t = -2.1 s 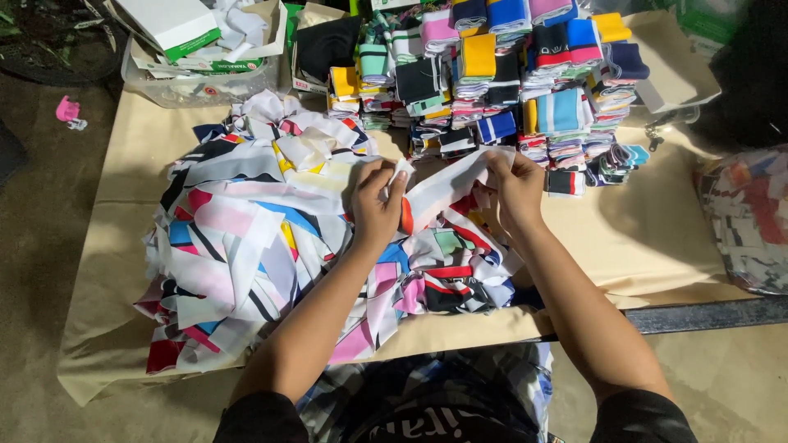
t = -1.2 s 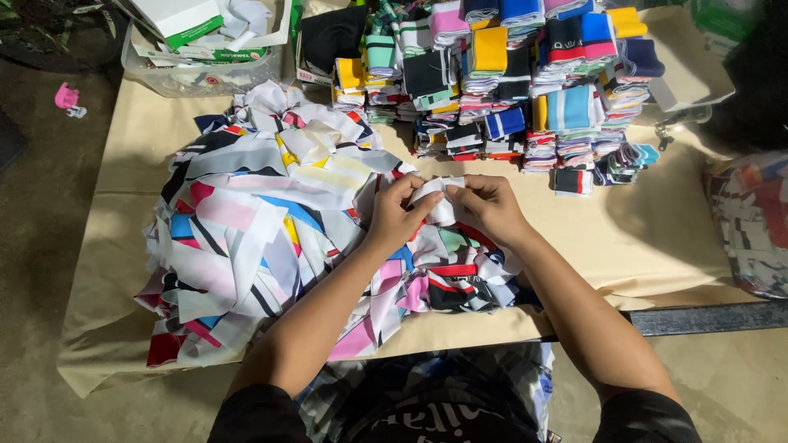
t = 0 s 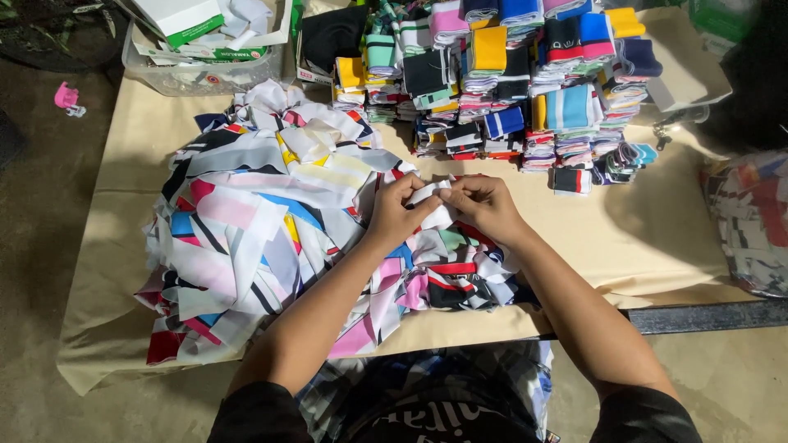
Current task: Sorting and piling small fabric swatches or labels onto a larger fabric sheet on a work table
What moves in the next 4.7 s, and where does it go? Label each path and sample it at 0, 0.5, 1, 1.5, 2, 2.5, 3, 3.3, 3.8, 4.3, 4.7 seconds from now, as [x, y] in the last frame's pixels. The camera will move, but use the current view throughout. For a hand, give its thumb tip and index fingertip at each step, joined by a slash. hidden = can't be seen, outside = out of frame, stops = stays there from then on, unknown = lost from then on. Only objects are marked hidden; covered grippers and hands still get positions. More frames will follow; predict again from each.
white, navy and orange striped fabric strip: [433, 199] [491, 178] [498, 184] [501, 177] [502, 177] [507, 186] [450, 200] [437, 200] [440, 196] [437, 189] [450, 187]
left hand: [439, 197]/[424, 200] [444, 206]/[434, 209] [438, 209]/[429, 210] [433, 201]/[428, 193] [441, 199]/[432, 176] [435, 201]/[430, 184] [432, 191]/[429, 185] [428, 194]/[428, 185] [425, 187]/[427, 179] [407, 171]/[413, 169] [421, 179]/[425, 177]
right hand: [439, 191]/[437, 200] [584, 128]/[567, 134] [598, 129]/[590, 147] [614, 144]/[605, 148] [604, 147]/[595, 150] [609, 154]/[606, 151] [468, 187]/[459, 185] [435, 194]/[430, 199] [439, 196]/[440, 172] [466, 199]/[462, 186] [483, 184]/[474, 170]

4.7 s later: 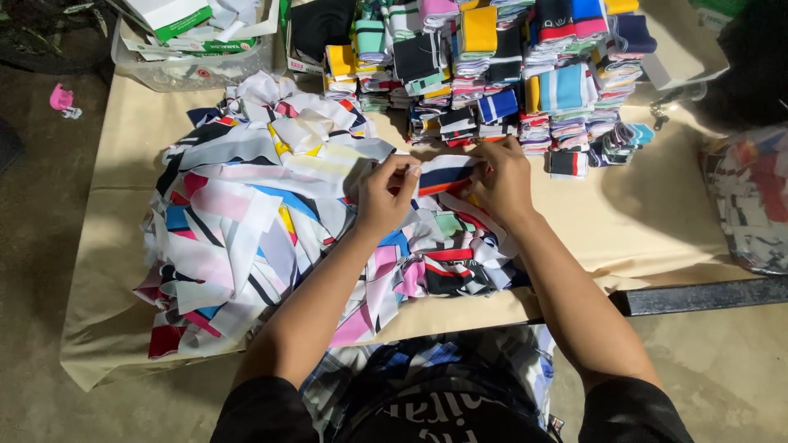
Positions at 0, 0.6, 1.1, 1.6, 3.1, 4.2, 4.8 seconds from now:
white, navy and orange striped fabric strip: [445, 175] [462, 187] [440, 188] [440, 197] [437, 192] [437, 192] [440, 184]
left hand: [415, 167]/[419, 165] [431, 198]/[447, 190] [434, 171]/[432, 182] [436, 195]/[447, 193] [421, 184]/[436, 183] [420, 184]/[426, 188] [429, 182]/[427, 180]
right hand: [478, 171]/[469, 157] [493, 154]/[489, 150] [436, 188]/[437, 174] [453, 195]/[440, 181] [445, 201]/[449, 192] [451, 193]/[446, 177] [454, 183]/[449, 171]

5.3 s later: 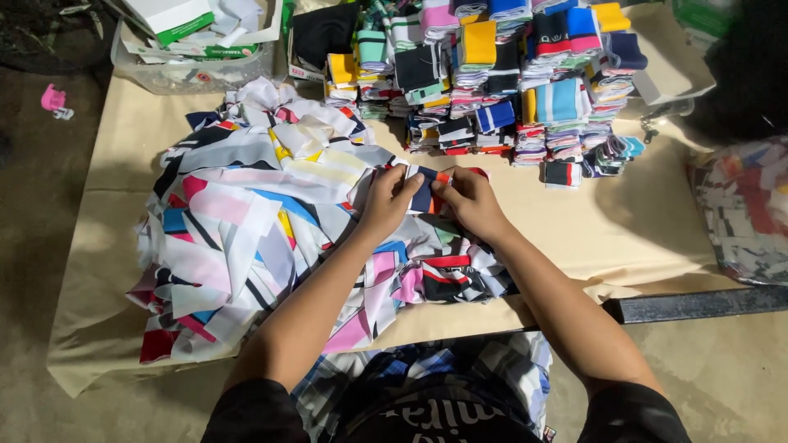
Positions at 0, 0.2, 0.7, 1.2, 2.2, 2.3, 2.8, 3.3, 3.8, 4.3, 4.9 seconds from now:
white, navy and orange striped fabric strip: [427, 191] [427, 192] [429, 192] [430, 193] [432, 192] [432, 190] [437, 178] [429, 186] [431, 183] [428, 181] [435, 190]
left hand: [420, 176]/[411, 192] [421, 179]/[420, 183] [430, 184]/[428, 180] [425, 172]/[424, 183] [426, 172]/[421, 200] [422, 172]/[418, 200] [429, 177]/[421, 190] [420, 180]/[427, 176] [416, 178]/[428, 177] [418, 172]/[417, 182] [433, 183]/[435, 180]
right hand: [435, 186]/[434, 191] [437, 183]/[433, 188] [437, 177]/[431, 185] [437, 177]/[434, 184] [425, 183]/[426, 180] [423, 189]/[424, 178] [432, 177]/[431, 171] [442, 189]/[423, 178] [448, 187]/[429, 186] [440, 202]/[428, 171] [427, 204]/[426, 206]

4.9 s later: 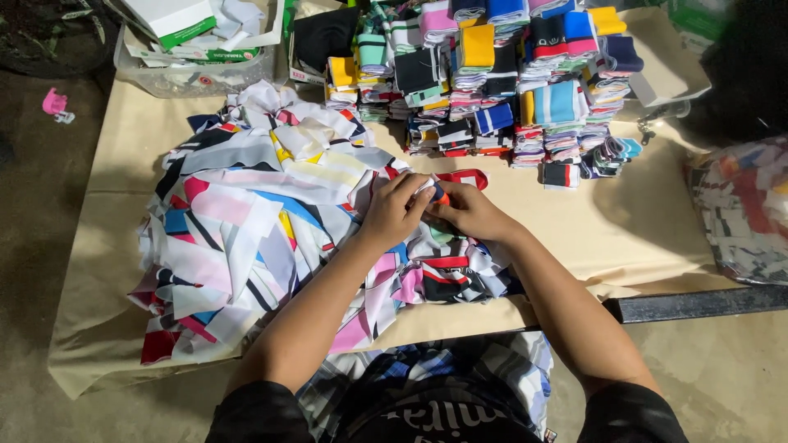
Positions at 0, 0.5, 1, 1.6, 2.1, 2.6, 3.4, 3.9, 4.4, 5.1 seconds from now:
white, navy and orange striped fabric strip: [433, 193] [436, 202] [444, 209] [445, 208] [435, 198] [428, 188] [427, 189] [430, 188] stops
left hand: [432, 186]/[434, 184] [439, 196]/[437, 195] [451, 210]/[447, 204] [453, 213]/[451, 205] [442, 196]/[433, 192] [424, 179]/[419, 191] [415, 176]/[415, 192] [424, 176]/[409, 197] [428, 182]/[416, 206] [428, 182]/[423, 191]
right hand: [426, 207]/[425, 208] [426, 219]/[429, 220] [424, 230]/[433, 229] [427, 234]/[427, 228] [423, 220]/[422, 215] [424, 199]/[424, 211] [424, 197]/[421, 197] [426, 198]/[424, 198] [428, 195]/[426, 197] [437, 190]/[432, 196]

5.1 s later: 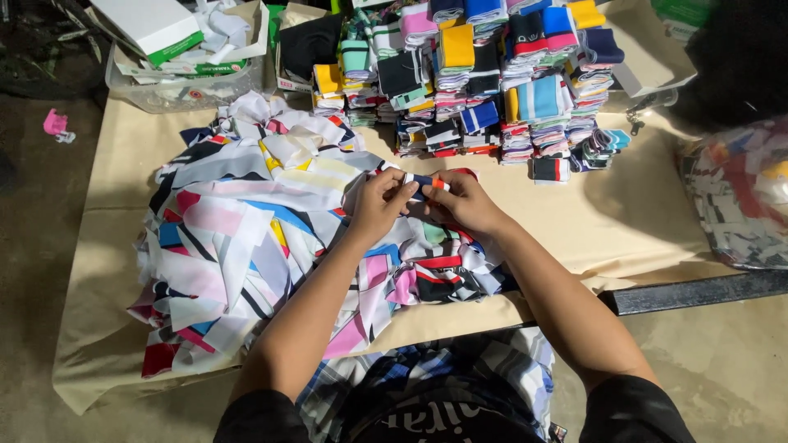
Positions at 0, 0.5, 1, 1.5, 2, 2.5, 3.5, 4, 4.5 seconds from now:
white, navy and orange striped fabric strip: [424, 185] [421, 185] [420, 184] [419, 181] [437, 161] [491, 133] [501, 138] [490, 141] [482, 144]
left hand: [416, 182]/[411, 191] [412, 182]/[414, 191] [410, 177]/[413, 179] [407, 177]/[410, 184] [437, 164]/[439, 169] [489, 160]/[479, 132] [428, 207]/[420, 202] [431, 209]/[422, 197] [430, 206]/[420, 206]
right hand: [425, 190]/[421, 195] [419, 185]/[418, 197] [422, 185]/[419, 193] [426, 184]/[427, 180] [443, 162]/[439, 160] [515, 130]/[504, 128] [519, 133]/[513, 129] [507, 135]/[503, 132] [500, 136]/[496, 133]

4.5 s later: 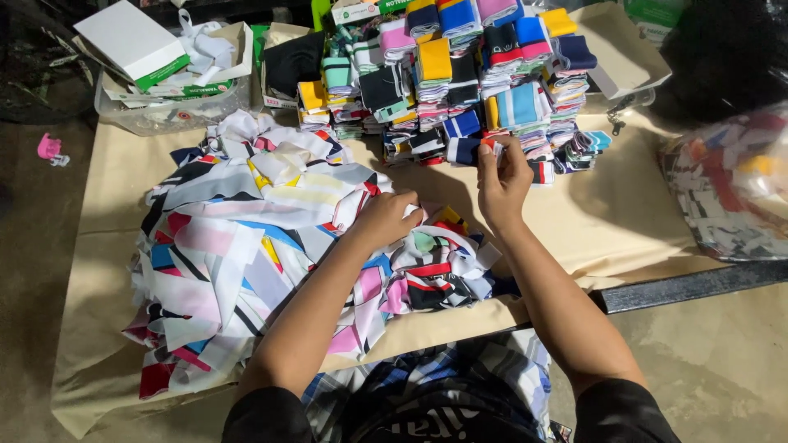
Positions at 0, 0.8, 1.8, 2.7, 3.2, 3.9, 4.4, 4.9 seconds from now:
white, navy and orange striped fabric strip: [469, 151] [528, 169] [429, 183] [427, 192] [432, 195] [519, 150] [501, 169] [491, 175]
left hand: [422, 214]/[411, 215] [431, 220]/[435, 198] [426, 196]/[423, 181] [427, 202]/[425, 198] [427, 210]/[423, 196] [422, 213]/[426, 211] stops
right hand: [486, 143]/[482, 140] [542, 159]/[540, 166] [435, 175]/[433, 176] [437, 192]/[443, 202] [440, 195]/[440, 193] [540, 151]/[535, 156] [513, 166]/[522, 158] [502, 172]/[507, 167]

